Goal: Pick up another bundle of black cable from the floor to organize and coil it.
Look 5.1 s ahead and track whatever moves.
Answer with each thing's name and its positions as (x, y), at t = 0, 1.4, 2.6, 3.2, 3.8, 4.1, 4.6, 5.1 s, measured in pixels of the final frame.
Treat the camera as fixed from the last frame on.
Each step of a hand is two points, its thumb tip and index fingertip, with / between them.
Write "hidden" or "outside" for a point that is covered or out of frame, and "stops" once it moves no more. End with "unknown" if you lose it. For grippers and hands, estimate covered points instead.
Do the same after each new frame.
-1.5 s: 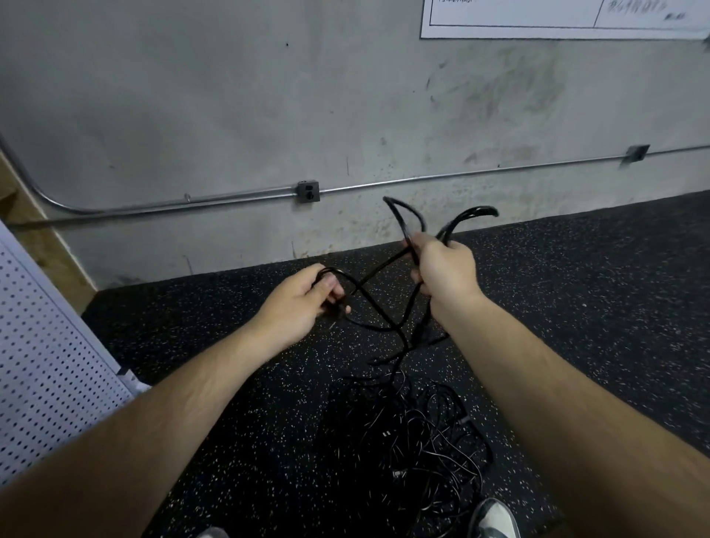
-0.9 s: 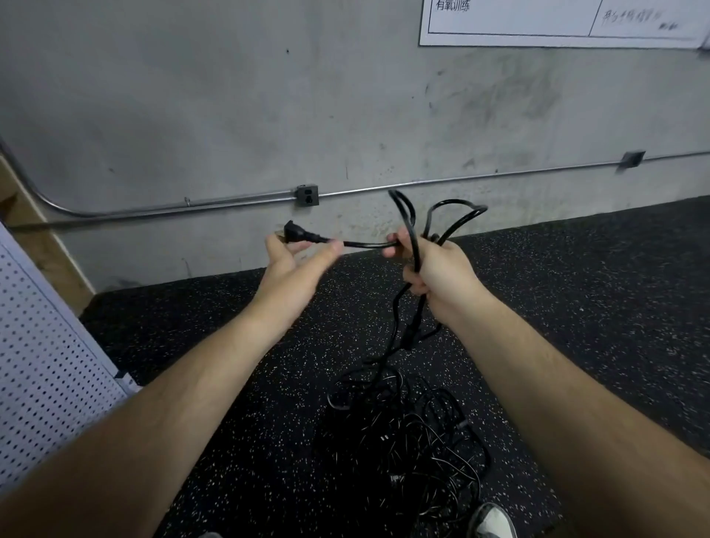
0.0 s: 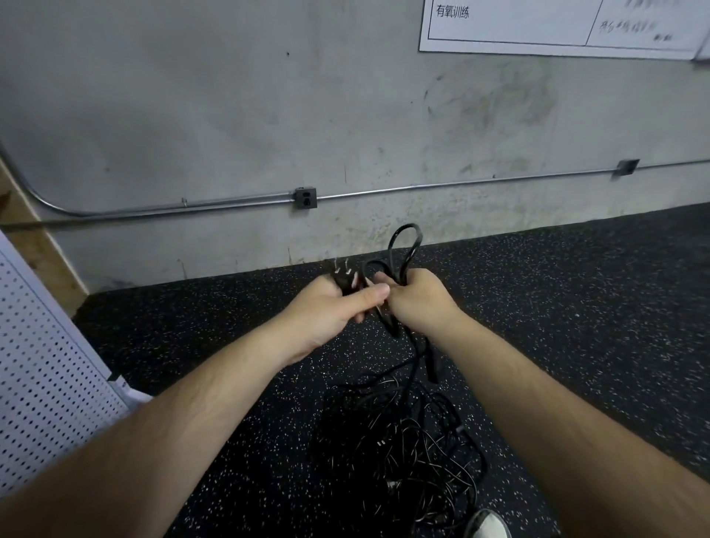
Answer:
black power cable: (388, 283) (368, 286) (367, 283) (314, 252) (344, 265) (358, 274) (353, 264) (344, 299)
left hand: (388, 284)/(385, 307) (343, 284)/(359, 292) (367, 326)/(375, 277) (337, 256)/(347, 274) (332, 294)/(341, 308) (335, 305)/(344, 318) (352, 296)/(340, 289) (329, 232)/(350, 263)
right hand: (375, 274)/(374, 292) (386, 221)/(395, 246) (347, 202)/(382, 225) (339, 381)/(346, 384) (402, 262)/(386, 270) (375, 234)/(363, 254) (384, 209)/(372, 220) (327, 266)/(333, 273)

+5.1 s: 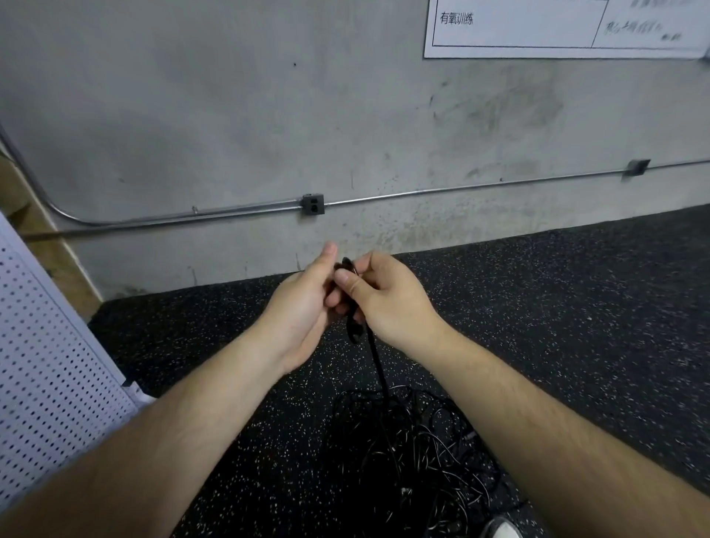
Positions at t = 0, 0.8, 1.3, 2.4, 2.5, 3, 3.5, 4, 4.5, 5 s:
black power cable: (353, 305) (348, 316) (379, 291) (350, 288) (355, 287) (369, 270) (309, 231) (239, 214) (295, 245) (376, 277)
left hand: (338, 239)/(359, 270) (358, 276)/(369, 309) (380, 311)/(387, 332) (338, 317)/(341, 336) (345, 319)/(350, 337) (370, 305)/(389, 318) (308, 236)/(326, 253) (216, 197)/(232, 211) (281, 237)/(291, 260) (366, 313)/(368, 331)
right hand: (336, 273)/(342, 279) (367, 260)/(356, 264) (401, 238)/(389, 240) (401, 278)/(380, 278) (394, 269)/(374, 266) (373, 225)/(367, 214) (348, 322)/(340, 361) (387, 375)/(413, 421) (417, 296)/(411, 318) (412, 245)/(397, 260)

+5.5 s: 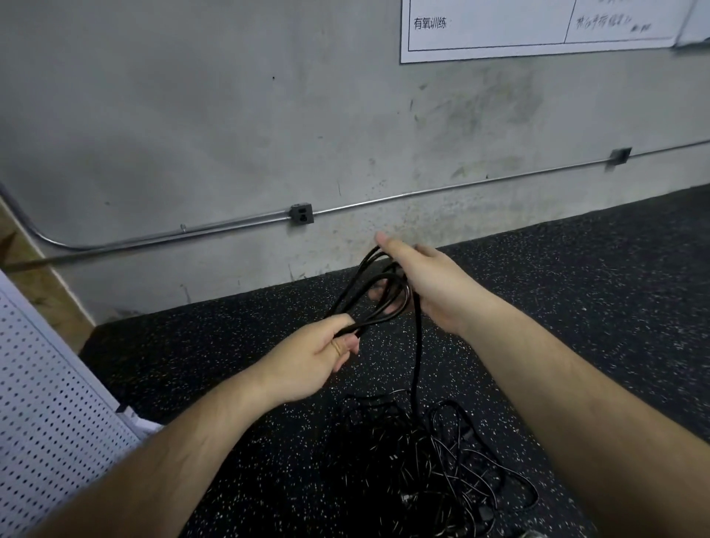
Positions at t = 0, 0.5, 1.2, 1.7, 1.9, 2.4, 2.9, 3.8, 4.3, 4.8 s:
black power cable: (372, 295) (361, 282) (367, 294) (365, 290) (372, 291) (381, 307) (370, 292) (366, 303) (311, 252) (267, 262)
left hand: (356, 335)/(359, 352) (349, 329)/(351, 349) (376, 336)/(380, 355) (369, 317)/(384, 323) (377, 312)/(392, 340) (380, 350)/(358, 368) (360, 339)/(367, 351) (376, 335)/(380, 345) (318, 264)/(323, 276) (253, 267)/(259, 281)
right hand: (372, 235)/(382, 258) (372, 244)/(373, 256) (374, 256)/(391, 231) (355, 253)/(353, 217) (371, 261)/(366, 222) (400, 261)/(400, 261) (391, 234)/(381, 217) (366, 244)/(359, 246) (352, 389)/(348, 356) (365, 333)/(372, 352)

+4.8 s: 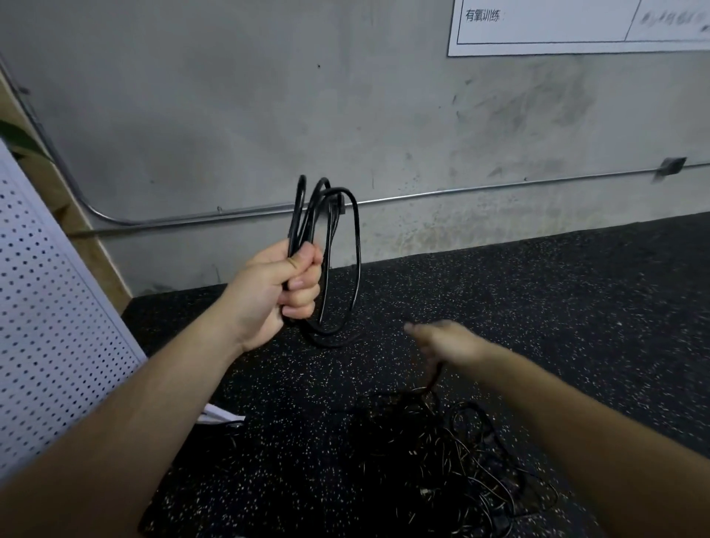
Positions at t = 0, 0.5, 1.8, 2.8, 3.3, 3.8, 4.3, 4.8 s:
black power cable: (319, 246) (375, 266) (405, 296) (396, 289) (401, 292) (417, 284) (428, 284) (414, 280)
left hand: (313, 250)/(316, 263) (375, 296)/(374, 310) (401, 306)/(390, 321) (389, 282)/(365, 316) (419, 311)/(390, 330) (420, 324)/(413, 341) (429, 322)/(425, 345) (423, 313)/(426, 311)
right hand: (405, 325)/(410, 344) (444, 231)/(413, 225) (416, 289)/(405, 253) (410, 271)/(411, 275) (371, 262)/(415, 250) (399, 249)/(411, 247) (413, 222)/(421, 239) (393, 228)/(398, 247)

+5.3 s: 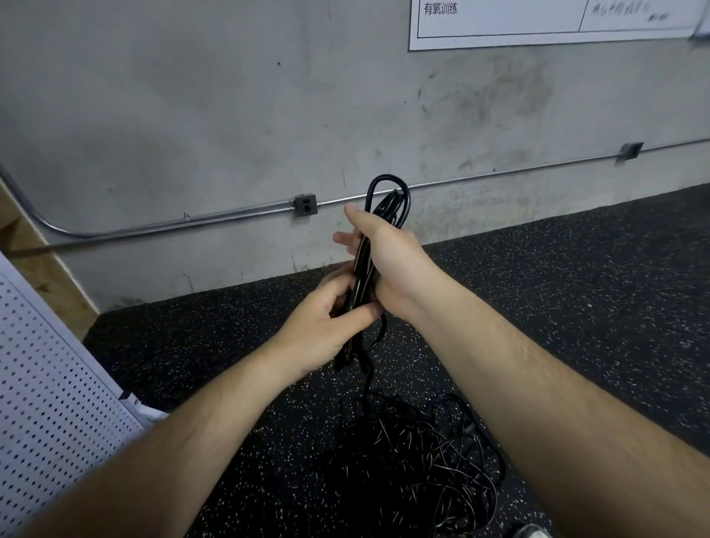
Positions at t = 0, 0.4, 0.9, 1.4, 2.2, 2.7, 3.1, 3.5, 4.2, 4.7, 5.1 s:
black power cable: (365, 272) (340, 264) (207, 189) (227, 231) (324, 241) (345, 250) (350, 252) (363, 271) (363, 292) (368, 302) (369, 286)
left hand: (383, 304)/(391, 280) (344, 267)/(360, 273) (202, 179)/(225, 204) (225, 223)/(233, 251) (324, 272)/(334, 286) (344, 287)/(353, 292) (348, 282)/(345, 283) (407, 335)/(382, 303) (340, 336)/(341, 337) (378, 375)/(364, 323) (381, 325)/(375, 339)
right hand: (343, 209)/(342, 229) (327, 223)/(330, 243) (332, 377)/(356, 404) (350, 296)/(383, 312) (366, 205)/(355, 215) (353, 188)/(344, 205) (362, 196)/(364, 196) (371, 202)/(372, 197) (394, 254)/(399, 253) (376, 237)/(385, 248) (386, 230)/(396, 223)

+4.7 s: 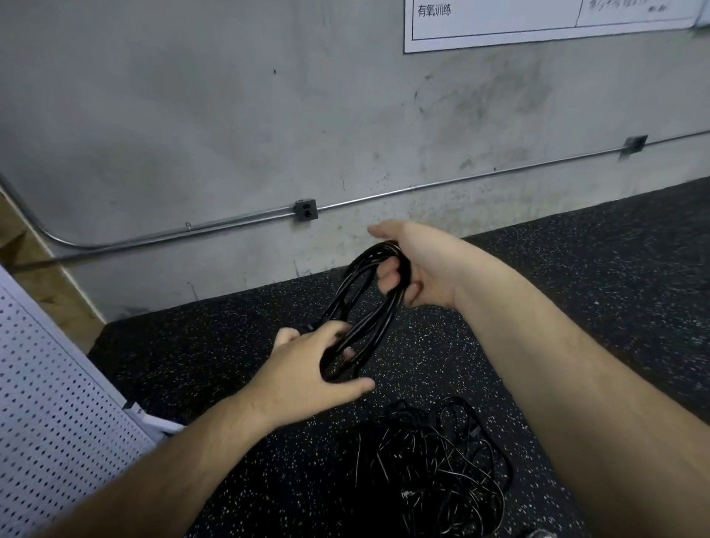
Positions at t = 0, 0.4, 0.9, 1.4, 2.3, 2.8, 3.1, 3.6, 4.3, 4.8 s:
black power cable: (362, 308) (361, 292) (365, 287) (356, 304) (249, 265) (315, 284) (336, 291) (351, 303) (357, 294) (351, 290)
left hand: (373, 382)/(359, 330) (374, 332)/(369, 347) (353, 302)/(358, 338) (353, 297)/(373, 327) (238, 250)/(248, 282) (315, 305)/(327, 300) (350, 320)/(358, 302) (374, 358)/(365, 368) (359, 348)/(359, 289) (356, 344)/(368, 328)
right hand: (368, 242)/(377, 254) (377, 236)/(385, 229) (376, 227)/(371, 235) (378, 237)/(371, 234) (349, 339)/(347, 355) (344, 250)/(331, 251) (347, 236)/(324, 251) (333, 247)/(336, 246) (362, 250)/(344, 236) (347, 256)/(328, 234)

